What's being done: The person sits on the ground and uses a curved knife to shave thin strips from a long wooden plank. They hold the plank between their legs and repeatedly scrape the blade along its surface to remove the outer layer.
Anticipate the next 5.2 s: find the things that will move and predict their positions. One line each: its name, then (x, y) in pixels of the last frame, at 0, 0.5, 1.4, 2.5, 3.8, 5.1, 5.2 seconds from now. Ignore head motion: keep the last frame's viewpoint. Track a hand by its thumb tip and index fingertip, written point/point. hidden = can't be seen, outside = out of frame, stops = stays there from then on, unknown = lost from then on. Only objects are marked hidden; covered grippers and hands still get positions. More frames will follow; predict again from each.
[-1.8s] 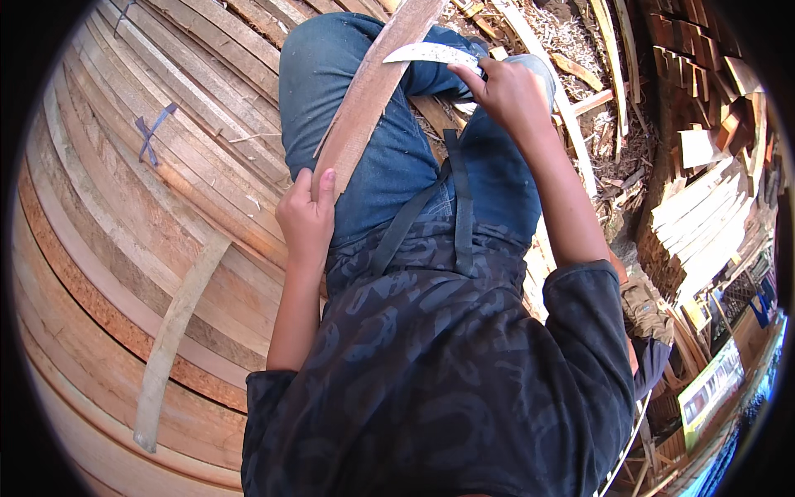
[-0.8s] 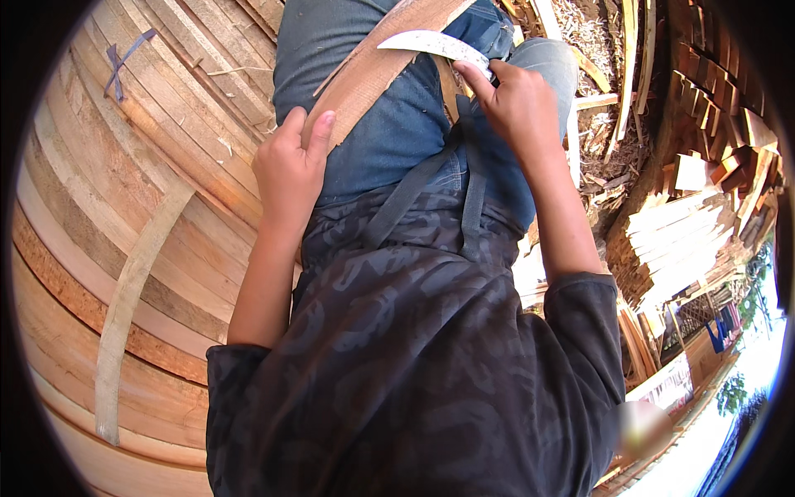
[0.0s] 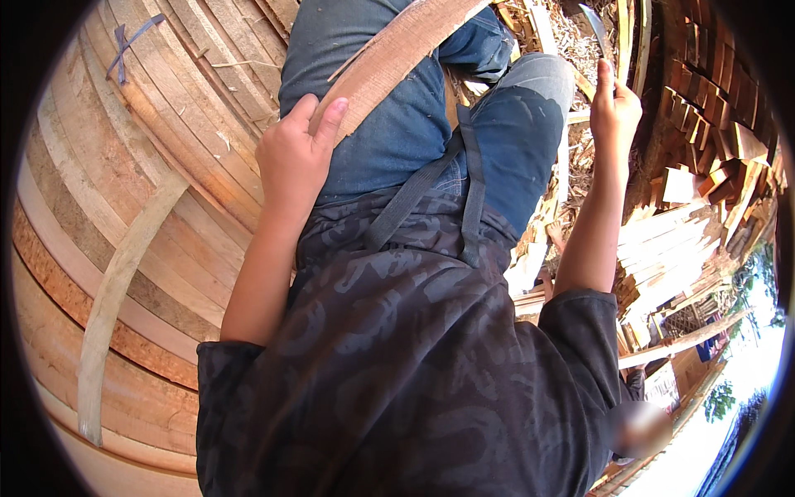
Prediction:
long wooden plank: (379, 68) (376, 63) (375, 60) (355, 85) (362, 108) (339, 72) (337, 70)
curved knife: (601, 40) (479, 36) (460, 66) (414, 113) (461, 81) stops
left hand: (344, 102)/(313, 131) (342, 96)/(311, 129) (329, 101)/(304, 132) (321, 139)/(321, 154) (334, 127)/(351, 140) (329, 123)/(318, 138) (326, 120)/(314, 135)
right hand: (594, 59)/(593, 87) (477, 51)/(512, 74) (459, 86)/(467, 107) (414, 130)/(442, 131) (459, 99)/(484, 119) (466, 103)/(475, 142) (465, 103)/(475, 140)

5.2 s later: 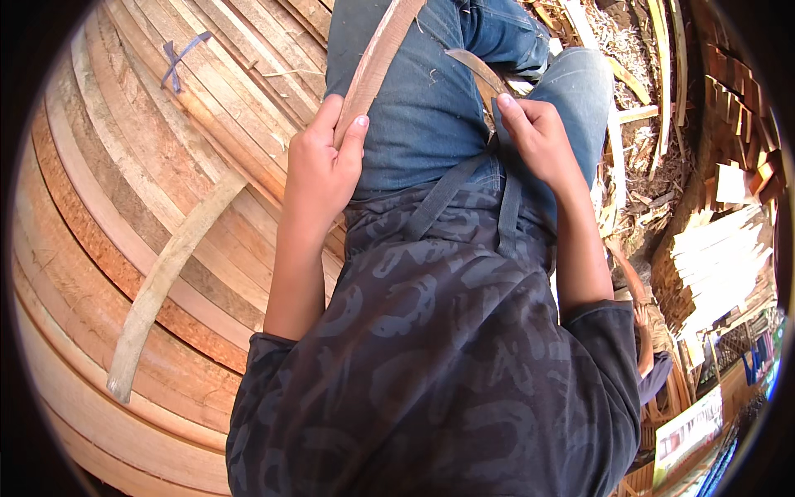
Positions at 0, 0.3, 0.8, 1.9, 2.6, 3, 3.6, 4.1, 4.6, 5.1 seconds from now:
long wooden plank: (371, 72) (379, 92) (395, 88) (401, 84) (409, 82) (408, 78) (412, 82) (415, 77) (415, 73) (422, 70)
curved knife: (487, 76) (499, 47) (513, 10) (544, 22) (555, 10) (519, 8) (489, 15) outside outside outside
left hand: (365, 117)/(356, 132) (353, 145)/(340, 158) (361, 153)/(345, 162) (365, 155)/(352, 161) (376, 146)/(366, 139) (381, 141)/(371, 134) (382, 142)/(374, 135) (385, 140)/(375, 137) (386, 138)/(375, 137) (391, 133)/(379, 129)
right hand: (498, 96)/(514, 134) (502, 69)/(512, 97) (513, 21)/(534, 42) (541, 38)/(559, 62) (547, 17)/(565, 37) (512, 21)/(552, 40) (498, 39)/(545, 61) outside/(572, 31) outside/(568, 12) outside/(563, 26)

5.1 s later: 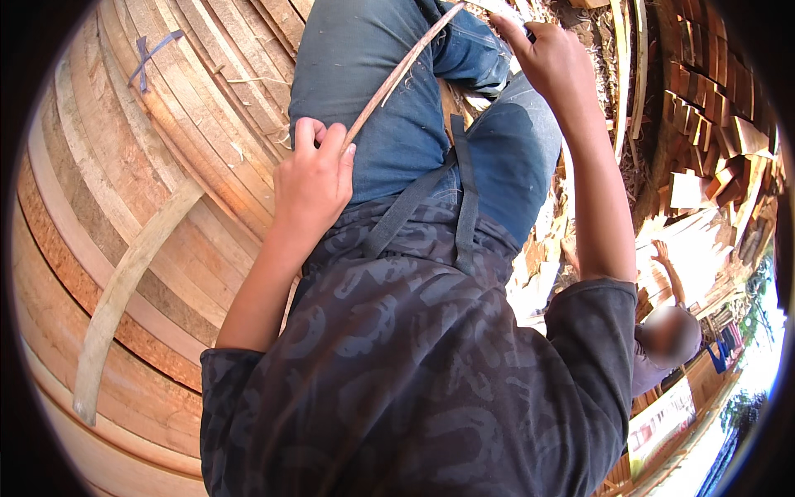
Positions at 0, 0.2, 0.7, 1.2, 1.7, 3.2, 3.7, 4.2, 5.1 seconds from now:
long wooden plank: (388, 84) (386, 87) (389, 85) (392, 85) (381, 82) (386, 78) (407, 82) (415, 84) (419, 82)
curved knife: (499, 9) (493, 9) (460, 26) (565, 5) (460, 32) (559, 52) (491, 46) (549, 33) (549, 29)
left hand: (352, 147)/(340, 143) (351, 148)/(340, 144) (350, 150)/(340, 147) (351, 150)/(342, 145) (350, 147)/(335, 139) (356, 142)/(338, 139) (357, 157)/(365, 110) (361, 159)/(371, 108) (361, 156)/(375, 104)
right hand: (489, 20)/(529, 47) (488, 21)/(525, 42) (470, 41)/(509, 57) (562, 10)/(573, 40) (461, 51)/(501, 70) (547, 86)/(540, 85) (515, 80)/(538, 95) (558, 61)/(576, 83) (556, 51)/(580, 67)

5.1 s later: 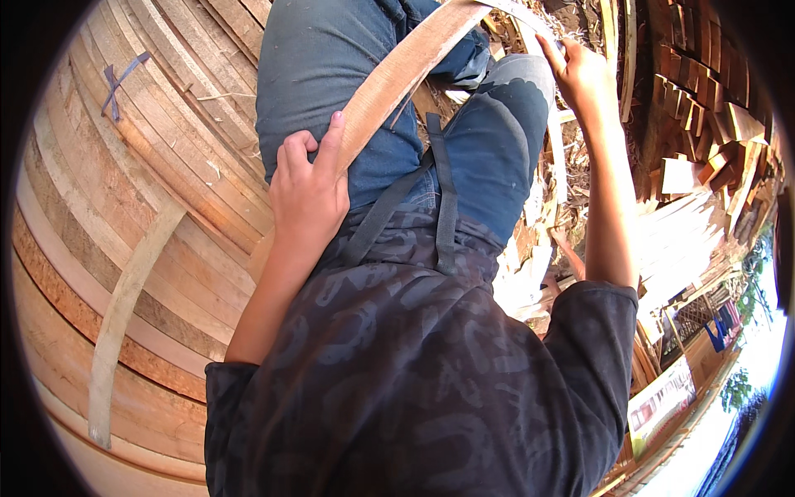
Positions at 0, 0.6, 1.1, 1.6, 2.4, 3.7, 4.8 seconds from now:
long wooden plank: (386, 87) (390, 90) (393, 89) (396, 79) (370, 55) (359, 64) (381, 46)
curved knife: (525, 17) (575, 26) (576, 21) (528, 27) (471, 9) (402, 46) (443, 12)
left hand: (333, 169)/(340, 116) (330, 169)/(340, 117) (329, 167)/(339, 116) (353, 176)/(328, 125) (309, 163)/(296, 158) (318, 159)/(300, 156) (319, 169)/(303, 160)
right hand: (533, 41)/(561, 56) (573, 44)/(589, 65) (572, 34)/(591, 56) (463, 22)/(487, 43) (459, 39)/(445, 68) (415, 66)/(445, 81) (452, 31)/(480, 55)

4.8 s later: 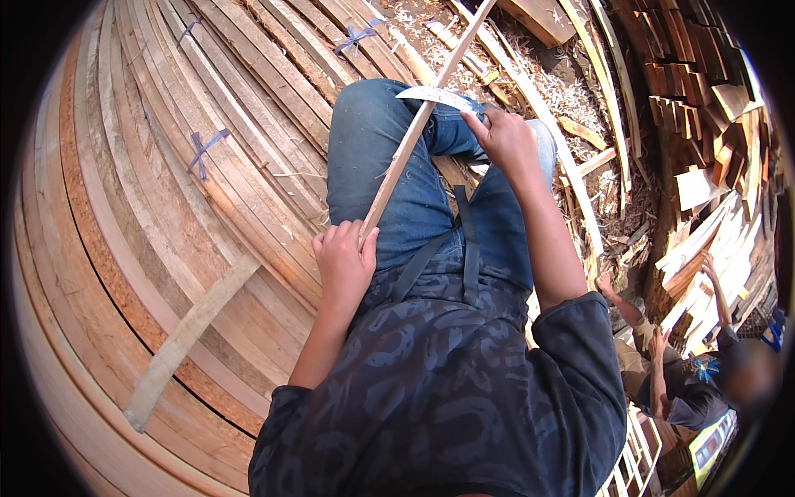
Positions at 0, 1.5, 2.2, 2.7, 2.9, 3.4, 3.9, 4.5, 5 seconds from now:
long wooden plank: (412, 134) (412, 128) (428, 110) (464, 110) (451, 99) (439, 109) (419, 131) (427, 135) (386, 147)
curved knife: (452, 101) (448, 92) (566, 123) (585, 76) (584, 76) (528, 56) (475, 84) (476, 90) (431, 129)
left hand: (375, 230)/(363, 224) (377, 230)/(363, 222) (370, 239)/(359, 236) (321, 254)/(317, 247) (322, 256)/(316, 253) (329, 308)/(319, 300) (355, 249)/(340, 196) (388, 263)/(387, 234) (374, 224)/(377, 241)
right hand: (460, 116)/(487, 130) (458, 102)/(483, 112) (567, 117)/(562, 141) (563, 72)/(549, 76) (539, 71)/(534, 81) (470, 72)/(489, 86) (422, 135)/(448, 136) (425, 149)/(448, 145) (447, 146)/(469, 159)

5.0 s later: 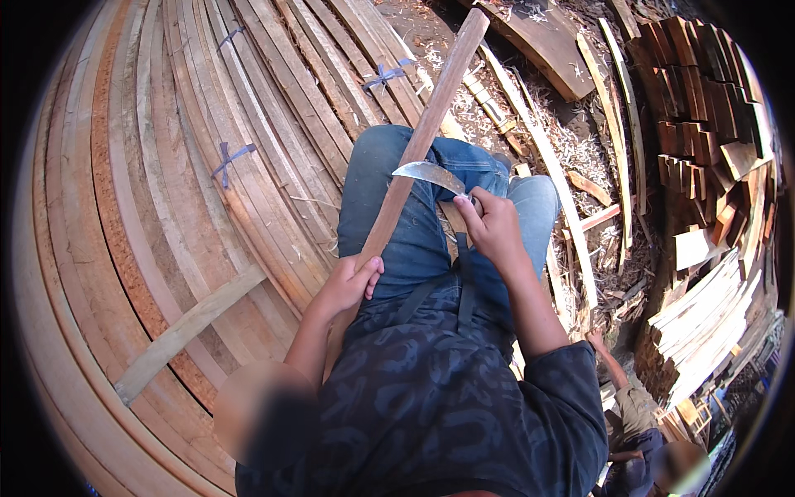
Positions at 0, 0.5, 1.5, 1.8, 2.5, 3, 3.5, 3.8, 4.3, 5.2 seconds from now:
long wooden plank: (400, 189) (410, 196) (400, 216) (402, 219) (404, 214) (407, 218) (408, 218) (410, 217) (410, 212) (416, 214)
curved knife: (443, 179) (439, 173) (438, 154) (472, 127) (470, 118) (554, 85) (449, 161) (447, 166) (458, 141) (547, 98)
left hand: (379, 259)/(380, 274) (385, 259)/(387, 271) (389, 254)/(390, 269) (394, 251)/(393, 267) (397, 250)/(395, 267) (397, 253)/(392, 269) (398, 252)/(393, 269) stops
right hand: (455, 197)/(474, 211) (450, 187)/(479, 197) (446, 169)/(479, 176) (469, 136)/(498, 152) (472, 130)/(507, 145) (549, 99)/(563, 122) (462, 180)/(492, 188) (457, 182)/(491, 191) (464, 155)/(499, 163) (551, 114)/(568, 132)

